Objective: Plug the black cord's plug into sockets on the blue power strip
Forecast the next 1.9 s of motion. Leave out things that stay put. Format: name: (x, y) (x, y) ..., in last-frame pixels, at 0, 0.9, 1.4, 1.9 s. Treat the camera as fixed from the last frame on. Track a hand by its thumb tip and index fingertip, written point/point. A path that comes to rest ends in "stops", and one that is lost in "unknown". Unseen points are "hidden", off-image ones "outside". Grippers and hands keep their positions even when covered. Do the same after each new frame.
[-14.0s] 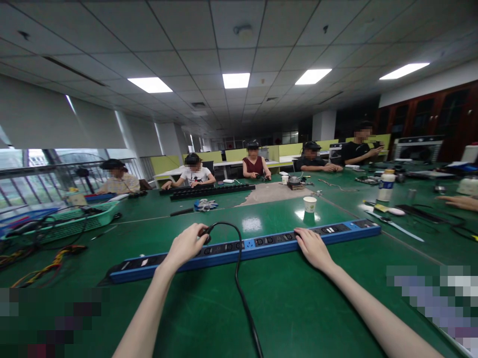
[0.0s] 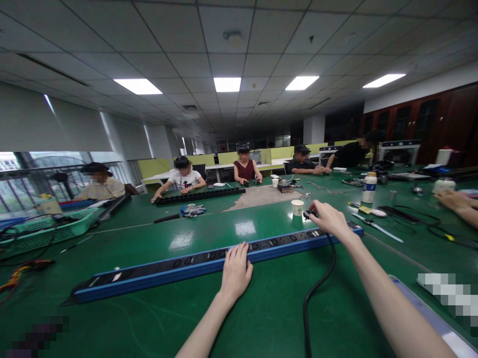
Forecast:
black power cord with plug: (308, 214) (329, 226) (327, 217) (338, 225)
right hand: (312, 215)/(313, 211) (333, 226)/(329, 225) (332, 221)/(330, 217) (343, 225)/(339, 221)

